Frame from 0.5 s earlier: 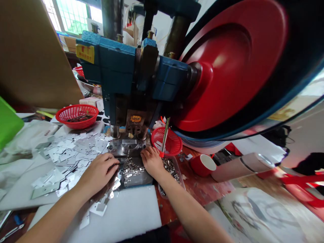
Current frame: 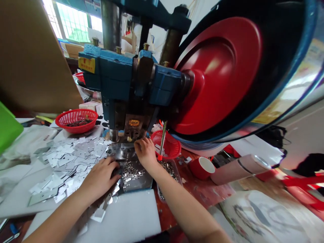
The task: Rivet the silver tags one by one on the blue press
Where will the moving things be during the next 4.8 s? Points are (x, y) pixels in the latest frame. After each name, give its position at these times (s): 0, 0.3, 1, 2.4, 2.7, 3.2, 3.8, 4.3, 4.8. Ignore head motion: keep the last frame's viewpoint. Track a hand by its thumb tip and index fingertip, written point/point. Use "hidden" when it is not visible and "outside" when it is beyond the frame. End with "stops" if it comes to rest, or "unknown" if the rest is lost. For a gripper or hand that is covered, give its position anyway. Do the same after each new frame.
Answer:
silver tag: hidden hidden hidden (108, 169) (108, 169) (108, 169) (110, 170) (121, 165) (131, 144)
silver tag with white film: hidden hidden hidden (100, 203) (98, 204) (100, 204) (107, 205) stops
left hand: (120, 173)/(120, 167) (119, 172)/(119, 169) (119, 170)/(117, 171) (101, 159)/(105, 156) (101, 159)/(105, 156) (102, 160)/(106, 157) (103, 161)/(107, 158) (119, 172)/(126, 160) (125, 142)/(125, 143)
right hand: (136, 144)/(134, 145) (129, 145)/(128, 146) (132, 157)/(129, 155) (106, 195)/(107, 188) (103, 204)/(105, 191) (106, 207)/(108, 200) (110, 190)/(113, 178) (122, 169)/(121, 165) (139, 146)/(134, 144)

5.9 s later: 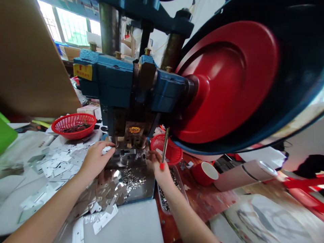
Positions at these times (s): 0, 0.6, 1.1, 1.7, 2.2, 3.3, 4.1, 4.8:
silver tag: (128, 152) (128, 152) (139, 148) (151, 143) hidden hidden hidden hidden
silver tag: (128, 151) (128, 151) (138, 148) (151, 143) hidden hidden hidden hidden
silver tag with white film: (106, 219) (106, 219) (106, 219) (110, 213) (110, 214) (121, 167) (128, 148) (128, 152)
left hand: (114, 148)/(114, 146) (120, 163)/(122, 155) (100, 157)/(102, 155) (108, 218)/(109, 211) (105, 221)/(111, 206) (117, 166)/(119, 160) (126, 148)/(127, 146) (115, 156)/(117, 154)
right hand: (153, 154)/(147, 151) (165, 162)/(153, 159) (168, 161)/(153, 155) (154, 148)/(152, 147) (132, 182)/(130, 184) (127, 167)/(122, 162) (133, 149)/(131, 147) (139, 157)/(136, 154)

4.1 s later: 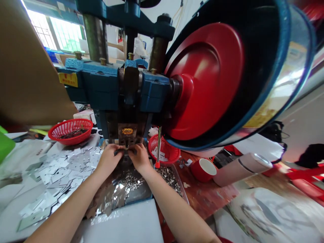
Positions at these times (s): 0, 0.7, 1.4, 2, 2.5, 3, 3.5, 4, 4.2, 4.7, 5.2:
silver tag with white film: (125, 149) (125, 153) (125, 153) (125, 153) (125, 153) (125, 153) (125, 153) (125, 153) (125, 153) (125, 153) (139, 153)
silver tag: hidden hidden (115, 176) (115, 174) (115, 174) (118, 157) (124, 153) (125, 152) (124, 153) (125, 152) (139, 153)
left hand: (123, 150)/(124, 148) (112, 158)/(114, 156) (114, 179)/(115, 179) (113, 177)/(114, 176) (110, 175)/(112, 171) (113, 158)/(114, 156) (121, 150)/(122, 150) (120, 150)/(121, 149) (120, 151)/(122, 149) (102, 163)/(103, 161) (89, 199)/(90, 181)
right hand: (130, 150)/(128, 148) (136, 158)/(133, 155) (137, 165)/(135, 162) (145, 163)/(138, 158) (141, 166)/(139, 166) (127, 150)/(126, 151) (128, 156)/(126, 151) (128, 157)/(126, 153) (126, 158)/(125, 154) (160, 155)/(149, 154) (138, 151)/(136, 149)

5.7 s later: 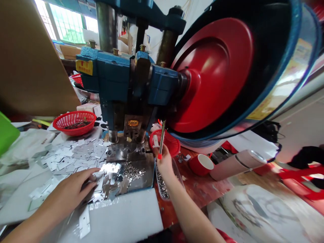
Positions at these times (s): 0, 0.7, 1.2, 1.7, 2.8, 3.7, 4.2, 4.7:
silver tag: (100, 175) (108, 173) (109, 175) (114, 170) (123, 159) (128, 142) (128, 142) (127, 146)
left hand: (95, 181)/(99, 170) (101, 168)/(101, 162) (106, 168)/(106, 164) (111, 164)/(111, 162) (119, 161)/(119, 154) (125, 143)/(125, 141) (124, 142)/(126, 139) (118, 167)/(118, 166)
right hand: (154, 147)/(153, 142) (129, 166)/(128, 168) (130, 151)/(128, 153) (131, 146)/(127, 145) (134, 149)/(127, 144) (131, 144)/(130, 141) (132, 144)/(128, 138) (146, 153)/(142, 153)

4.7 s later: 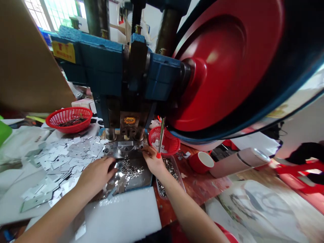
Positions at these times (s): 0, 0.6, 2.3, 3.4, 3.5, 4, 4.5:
silver tag: (126, 144) (126, 144) (126, 144) (126, 144) (126, 144) (145, 141) hidden
silver tag: hidden (116, 165) (125, 142) (125, 143) (125, 143) (145, 141) hidden
left hand: (116, 166)/(115, 164) (115, 167)/(117, 163) (122, 141)/(122, 140) (106, 145)/(106, 142) (104, 147)/(104, 143) (93, 185)/(91, 182) (103, 173)/(103, 173)
right hand: (144, 152)/(141, 152) (142, 157)/(139, 152) (134, 147)/(126, 143) unknown

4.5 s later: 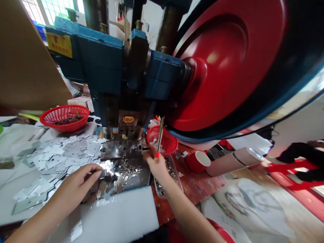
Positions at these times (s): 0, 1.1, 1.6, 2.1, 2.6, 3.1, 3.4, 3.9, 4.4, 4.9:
silver tag: (105, 172) (110, 170) (124, 144) (126, 141) (130, 142) (123, 143) (123, 143) (123, 143) hidden hidden
silver tag: hidden hidden hidden hidden hidden hidden hidden (117, 165) (118, 153) (124, 142)
left hand: (100, 173)/(101, 173) (105, 169)/(107, 166) (119, 143)/(120, 142) (122, 141)/(125, 137) (124, 141)/(124, 137) (104, 161)/(106, 161) (116, 165)/(119, 162) (116, 167)/(116, 164) (112, 154)/(114, 151) (120, 140)/(121, 140)
right hand: (147, 148)/(145, 143) (127, 141)/(125, 141) (130, 139)/(128, 140) (132, 141)/(129, 138) unknown

